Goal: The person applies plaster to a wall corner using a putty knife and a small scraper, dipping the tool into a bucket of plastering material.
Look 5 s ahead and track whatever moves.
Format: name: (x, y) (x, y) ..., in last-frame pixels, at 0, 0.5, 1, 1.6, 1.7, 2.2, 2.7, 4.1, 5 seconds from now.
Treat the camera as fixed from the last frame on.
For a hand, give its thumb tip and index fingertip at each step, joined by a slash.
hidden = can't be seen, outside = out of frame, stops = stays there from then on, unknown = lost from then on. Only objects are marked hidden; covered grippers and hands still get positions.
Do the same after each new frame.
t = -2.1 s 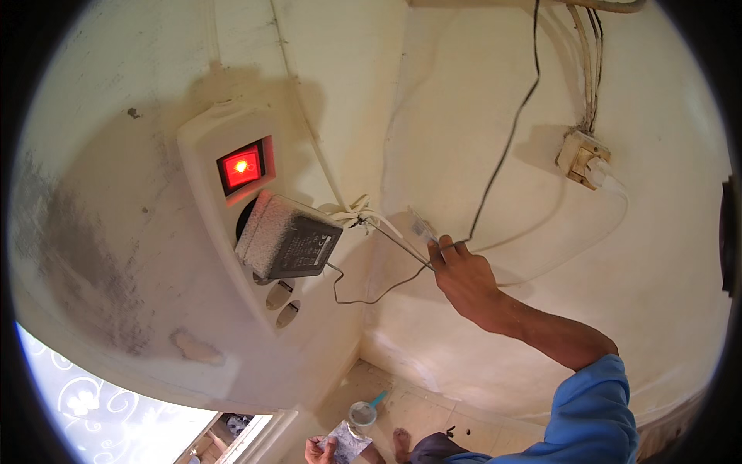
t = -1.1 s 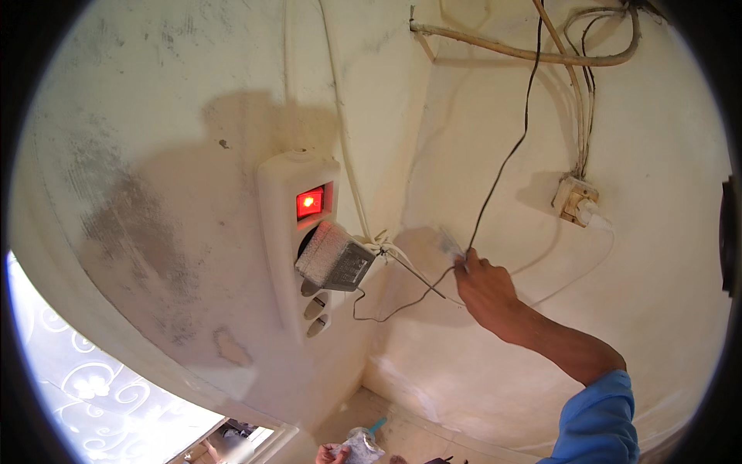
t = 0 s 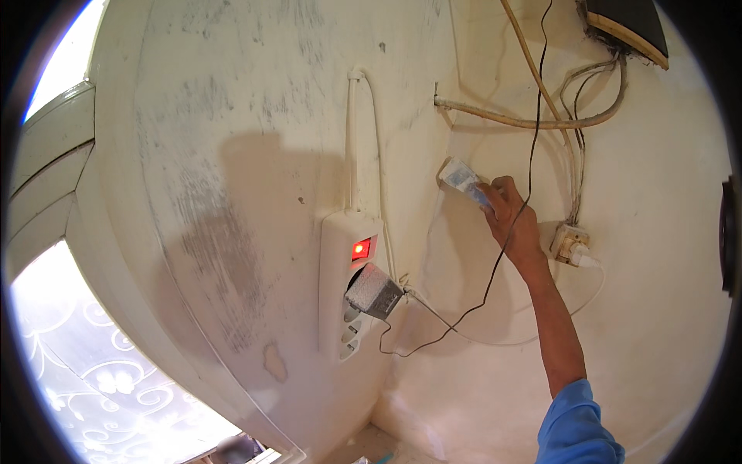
putty knife with dark handle: (479, 196) (504, 282) (507, 213) (395, 97) (397, 98) (414, 99) (406, 122) (513, 336) (441, 428)
flat plaster-covered scraper: (362, 461) hidden hidden hidden hidden outside outside outside (360, 448)
left hand: outside outside outside outside outside outside outside outside (338, 444)/(340, 436)
right hand: (488, 209)/(483, 186) (513, 302)/(510, 278) (502, 236)/(499, 191) (400, 125)/(400, 84) (399, 132)/(398, 91) (418, 124)/(414, 90) (427, 136)/(412, 105) (504, 360)/(484, 326) (445, 437)/(433, 424)

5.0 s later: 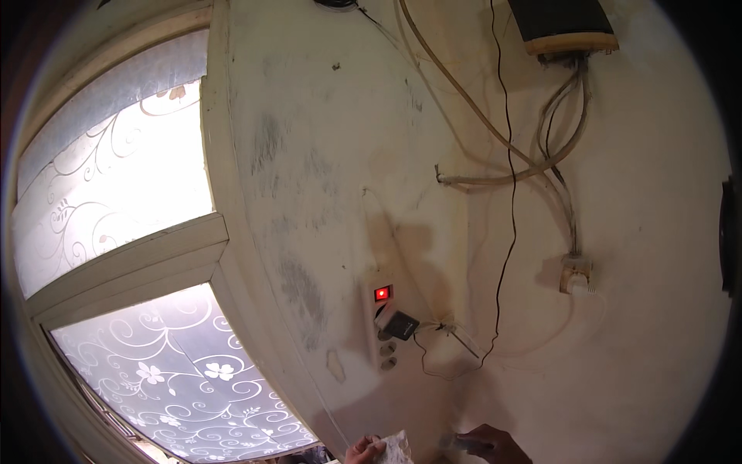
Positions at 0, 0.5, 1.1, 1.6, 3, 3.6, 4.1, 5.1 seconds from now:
putty knife with dark handle: (466, 443) (455, 449) (441, 455) outside outside outside outside outside
flat plaster-covered scraper: (394, 449) outside outside outside outside outside outside outside
left hand: (377, 442)/(382, 437) (388, 456)/(391, 445) outside outside outside outside outside outside
right hand: (468, 453)/(459, 438) outside/(446, 451) (444, 459)/(439, 445) (538, 371)/(533, 353) (493, 248)/(486, 208) (491, 322)/(482, 298) (488, 301)/(487, 293) (511, 341)/(505, 324)

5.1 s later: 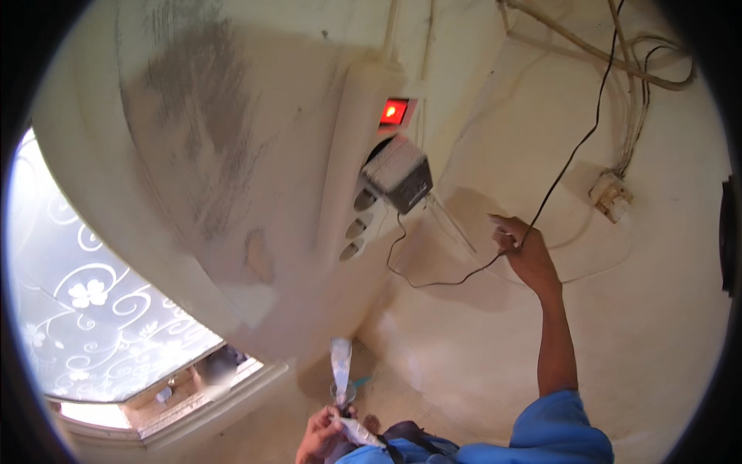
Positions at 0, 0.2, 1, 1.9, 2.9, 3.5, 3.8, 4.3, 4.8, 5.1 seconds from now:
putty knife with dark handle: (341, 386) (352, 367) (352, 378) (323, 397) (313, 392) stops
flat plaster-covered scraper: (358, 433) (376, 416) (383, 413) (357, 420) (346, 416) stops
left hand: (339, 426)/(337, 421) (357, 410)/(354, 407) (366, 404)/(364, 407) (339, 414)/(334, 415) (327, 412)/(325, 413) stops
right hand: (498, 238)/(493, 214) (497, 316)/(507, 278) (439, 420)/(414, 413) (475, 180)/(471, 136) (463, 204)/(457, 157) (483, 156)/(475, 121) (464, 165)/(471, 125) (475, 177)/(464, 152) (493, 124)/(500, 82) (478, 126)/(484, 81)

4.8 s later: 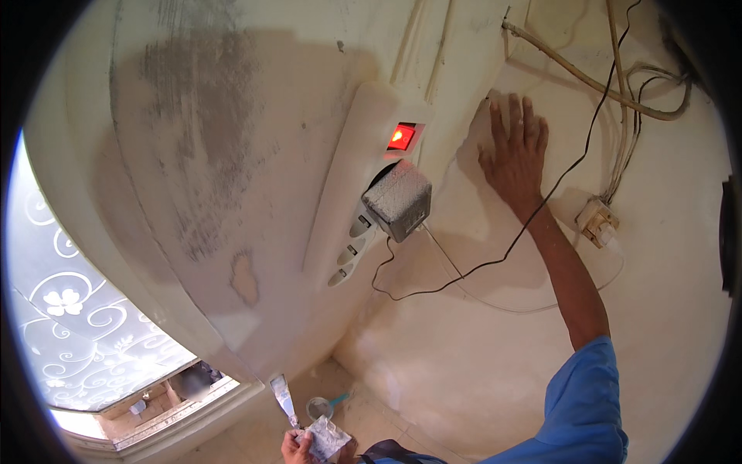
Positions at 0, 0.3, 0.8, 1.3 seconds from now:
putty knife with dark handle: (290, 412) (287, 414) (284, 414) (309, 400)
flat plaster-covered scraper: (326, 438) (323, 439) (320, 437) (347, 435)
left hand: (307, 433)/(307, 433) (303, 434)/(302, 434) (301, 434)/(299, 434) (330, 428)/(324, 428)
right hand: (483, 148)/(494, 106) (468, 149)/(478, 104) (463, 167)/(471, 124) (513, 263)/(497, 239)

